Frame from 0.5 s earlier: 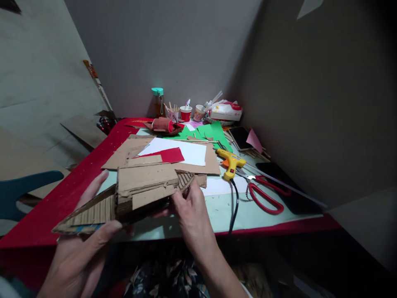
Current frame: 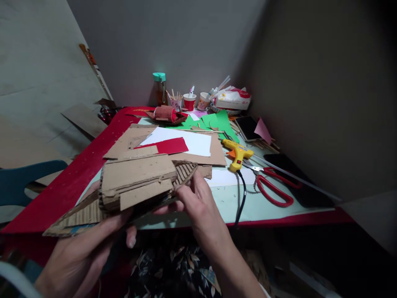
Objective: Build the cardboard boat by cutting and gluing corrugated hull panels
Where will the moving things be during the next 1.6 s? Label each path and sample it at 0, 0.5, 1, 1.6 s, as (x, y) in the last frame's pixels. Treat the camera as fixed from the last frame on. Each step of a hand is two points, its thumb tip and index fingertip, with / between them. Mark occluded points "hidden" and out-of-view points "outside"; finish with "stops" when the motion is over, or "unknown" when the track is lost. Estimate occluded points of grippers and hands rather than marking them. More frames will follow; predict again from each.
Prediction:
cardboard boat: (133, 192) (134, 193) (143, 196) (132, 220)
right hand: (171, 181)/(174, 173) (167, 208)/(195, 142) (177, 227)/(201, 159) (120, 215)/(93, 187)

